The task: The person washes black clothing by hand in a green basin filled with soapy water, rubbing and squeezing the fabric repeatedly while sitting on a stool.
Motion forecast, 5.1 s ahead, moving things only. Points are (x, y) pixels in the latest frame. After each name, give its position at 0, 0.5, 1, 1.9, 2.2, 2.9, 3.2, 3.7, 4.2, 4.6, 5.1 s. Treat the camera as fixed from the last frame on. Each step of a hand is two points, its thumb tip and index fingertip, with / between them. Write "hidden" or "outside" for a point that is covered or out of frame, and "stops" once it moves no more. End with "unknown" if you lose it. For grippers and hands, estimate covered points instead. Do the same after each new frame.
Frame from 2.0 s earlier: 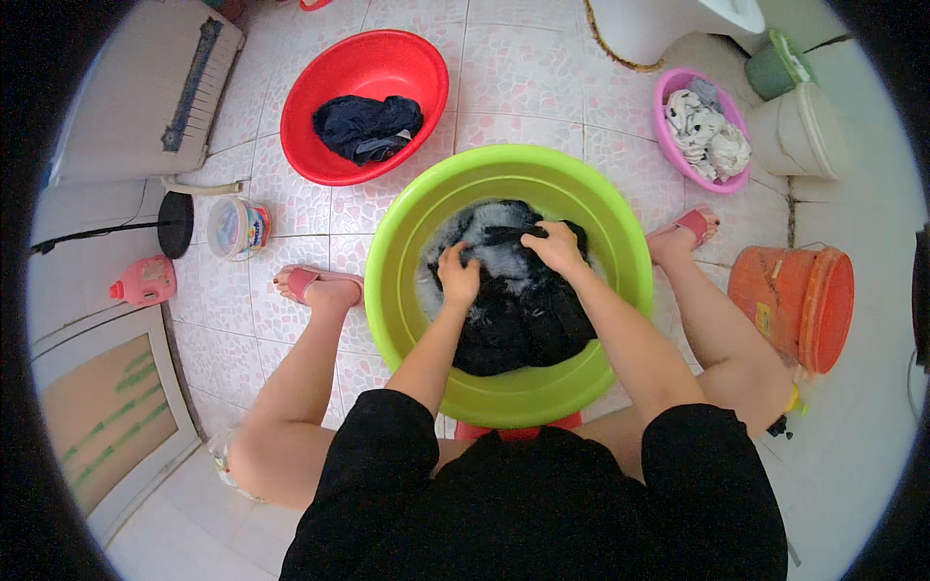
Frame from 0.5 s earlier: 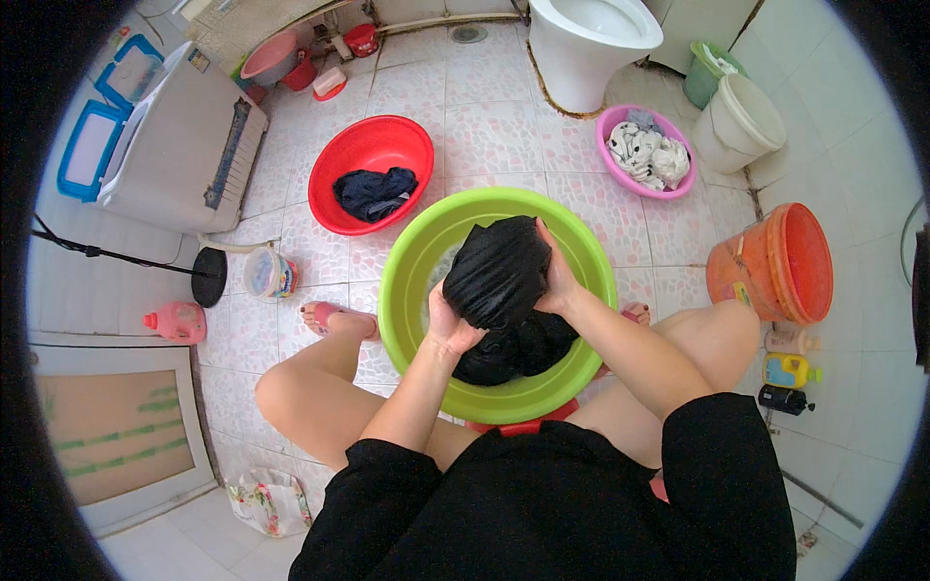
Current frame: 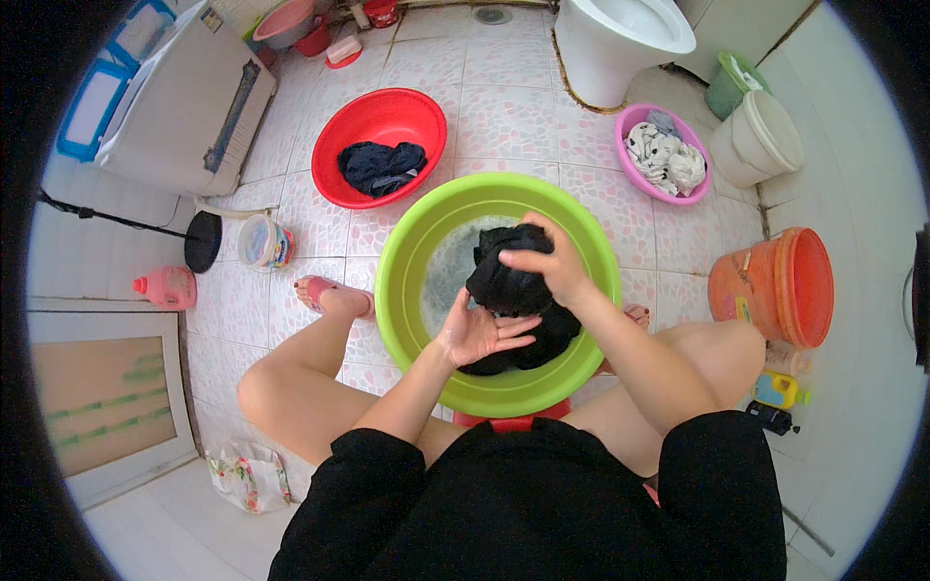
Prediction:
black garment: (510, 272) (480, 284) (501, 277) (505, 254) (475, 277) (491, 257) (500, 264) (506, 268) (498, 279) (443, 229) (382, 160)
left hand: (474, 277)/(521, 290) (464, 249)/(488, 237) (472, 267)/(471, 240) (477, 255)/(476, 241) (459, 240)/(497, 247) (483, 262)/(483, 242) (514, 279)/(515, 270) (518, 278)/(521, 267) (468, 262)/(484, 267) (429, 243)/(432, 229) (377, 176)/(355, 175)
right hand: (509, 257)/(510, 236) (488, 317)/(503, 294) (526, 238)/(521, 235) (531, 232)/(537, 226) (480, 311)/(483, 295) (526, 215)/(532, 216) (520, 228)/(521, 233) (503, 228)/(491, 236) (508, 236)/(503, 244) (468, 194)/(472, 211) (405, 149)/(424, 145)

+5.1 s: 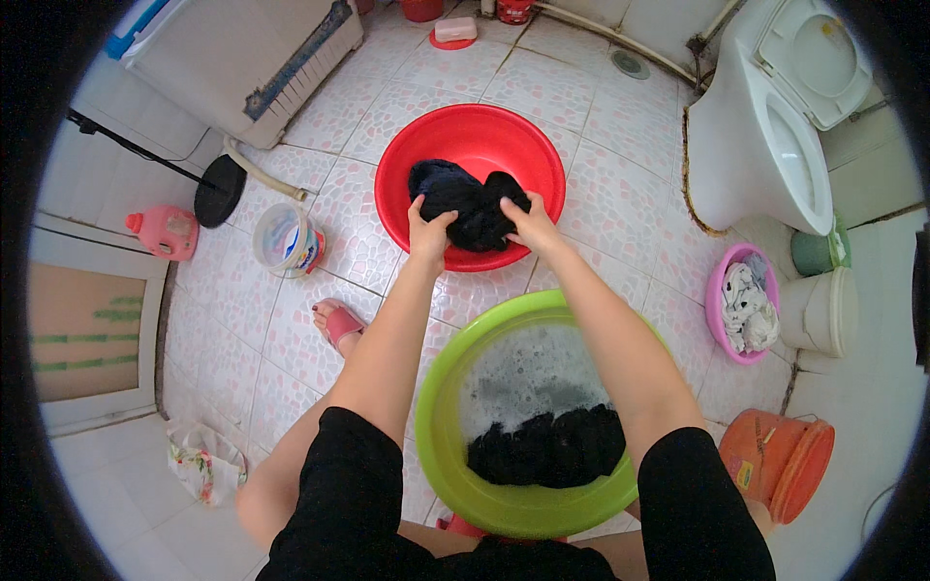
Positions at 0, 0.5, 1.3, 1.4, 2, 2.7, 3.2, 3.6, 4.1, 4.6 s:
black garment: (477, 212) (483, 256) (491, 264) stops
black shorts with white inner trim: (509, 453) (509, 453) (514, 443) (519, 439) (518, 443) (531, 457) (536, 509) outside (543, 412) (527, 378)
left hand: (457, 218)/(428, 199) (456, 261)/(435, 252) (505, 410)/(513, 391) (506, 427)/(512, 402) (515, 415)/(495, 403) (550, 530)/(566, 488) (484, 455)/(466, 421) (359, 403)/(368, 364) (487, 405)/(487, 387) (523, 403)/(529, 372)
right hand: (504, 201)/(523, 198) (518, 265)/(525, 239) (564, 417)/(564, 396) (560, 432)/(569, 404) (552, 461)/(565, 441) (534, 416)/(545, 385) (597, 404)/(621, 388) (691, 497)/(731, 460) (596, 386)/(609, 370) (538, 399)/(551, 372)

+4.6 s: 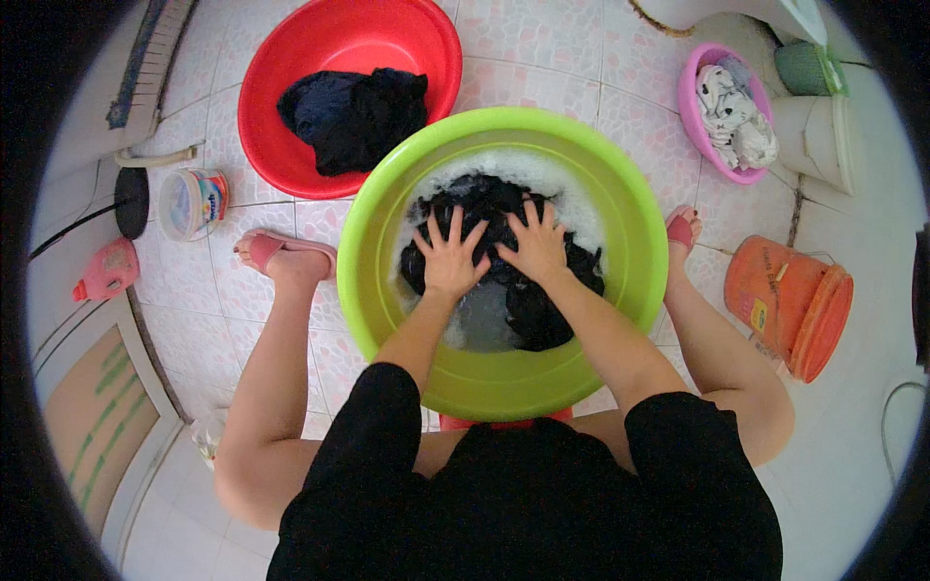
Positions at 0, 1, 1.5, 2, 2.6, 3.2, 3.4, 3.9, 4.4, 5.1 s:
black shorts with white inner trim: (482, 229) (491, 263) (491, 229) (485, 205) (496, 278) outside hidden (483, 312) (493, 305) (493, 305)
thin black garment: (552, 305) (552, 305) (552, 305) (552, 305) (552, 305) (552, 305) (552, 305) (552, 305) (538, 283) (499, 360)
left hand: (486, 260)/(482, 223) (459, 300)/(449, 260) (494, 279)/(479, 247) (475, 222)/(455, 203) (411, 249)/(412, 224) (329, 381)/(373, 299) (280, 502)/(306, 442) (411, 250)/(412, 210) (491, 287)/(493, 264) (476, 304)/(484, 285)
right hand: (503, 250)/(510, 216) (540, 263)/(539, 231) (506, 257)/(504, 228) (501, 216)/(508, 192) (574, 223)/(577, 193) (708, 414)/(716, 380) (744, 511)/(776, 522) (451, 302)/(439, 261) (541, 289)/(574, 246) (479, 411)/(478, 388)

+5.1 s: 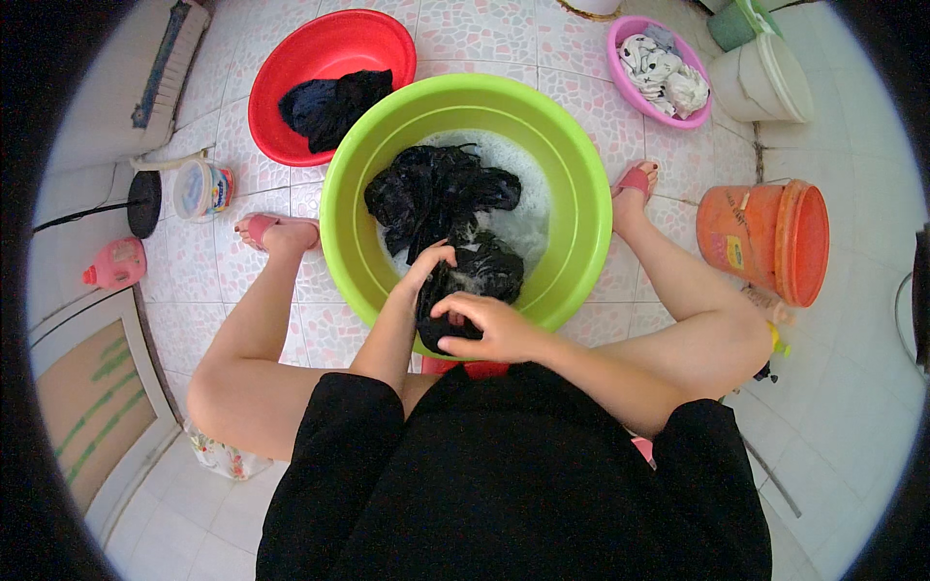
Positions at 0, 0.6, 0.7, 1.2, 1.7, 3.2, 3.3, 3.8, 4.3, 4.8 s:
black shorts with white inner trim: (433, 189) (433, 189) (433, 189) (433, 189) (433, 189) (449, 160) (448, 158) (465, 174) (474, 184) (450, 148)
thin black garment: (468, 288) (484, 259) (492, 246) (501, 240) (485, 281) (486, 273) stops
left hand: (451, 259)/(459, 247) (423, 263)/(451, 205) (404, 259)/(427, 206) (404, 266)/(397, 225) (454, 293)/(465, 256) (415, 202)/(402, 185) (410, 199)/(399, 186) (467, 244)/(470, 202) (448, 207)/(438, 197) (421, 196)/(425, 182)
right hand: (450, 332)/(448, 308) (552, 229)/(542, 213) (591, 217)/(577, 200) (608, 210)/(590, 197) (539, 267)/(530, 269) (523, 211)/(520, 183) (526, 209)/(523, 180) (487, 232)/(481, 197) (496, 208)/(500, 207) (499, 229)/(503, 208)

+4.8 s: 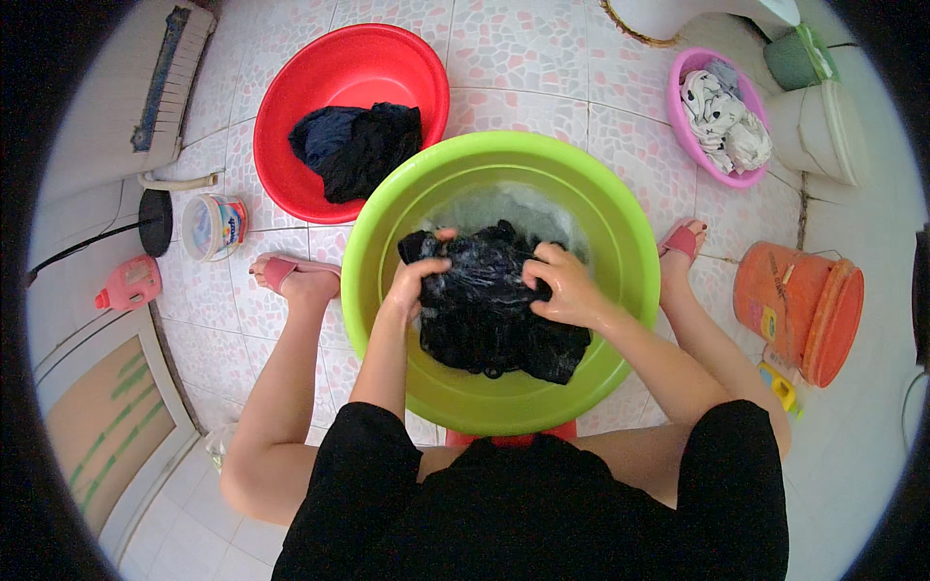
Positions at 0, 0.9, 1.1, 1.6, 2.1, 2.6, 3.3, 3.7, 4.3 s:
black shorts with white inner trim: (484, 270) (498, 265) (497, 257) (479, 249) (466, 289) (501, 307) (519, 318) (523, 311) (475, 283)
left hand: (446, 261)/(451, 241) (481, 281)/(471, 255) (491, 245)/(473, 227) (440, 238)/(461, 239) (431, 277)/(461, 251) (466, 298)/(487, 275) (458, 289)/(521, 284) (430, 297)/(449, 263) (481, 314)/(475, 318)
right hand: (531, 305)/(537, 283) (519, 247)/(530, 234) (515, 234)/(523, 233) (477, 313)/(481, 240) (515, 296)/(542, 252) (555, 300)/(542, 264) (579, 325)/(551, 292) (664, 269)/(615, 249) (513, 286)/(519, 246)

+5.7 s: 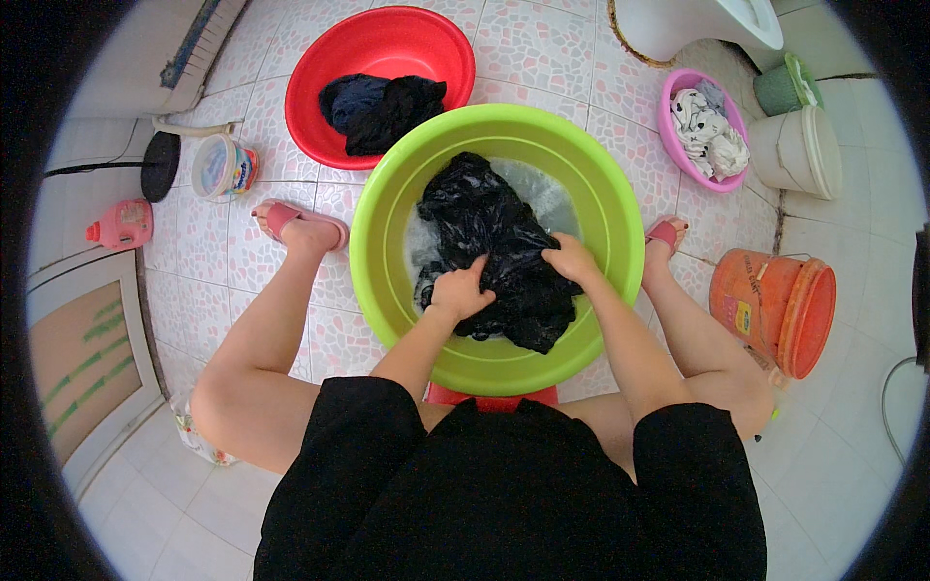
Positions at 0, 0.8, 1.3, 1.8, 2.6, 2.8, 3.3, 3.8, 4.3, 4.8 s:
black shorts with white inner trim: (487, 229) (506, 262) (502, 255) (493, 243) (493, 220) (487, 236) (519, 259) (501, 266) (508, 266) (526, 273)
left hand: (490, 297)/(482, 253) (477, 251)/(486, 209) (429, 244)/(442, 217) (477, 256)/(472, 217) (455, 190)/(457, 197) (462, 180)/(479, 182) (504, 218)/(522, 225) (473, 222)/(483, 227) (486, 205)/(498, 215) (519, 235)/(523, 243)
right hand: (542, 255)/(552, 240) (541, 274)/(542, 247) (567, 242)/(564, 212) (491, 257)/(501, 215) (510, 231)/(510, 193) (469, 274)/(471, 216) (528, 213)/(533, 216) (458, 260)/(468, 264) (480, 274)/(491, 266) (533, 223)/(544, 219)

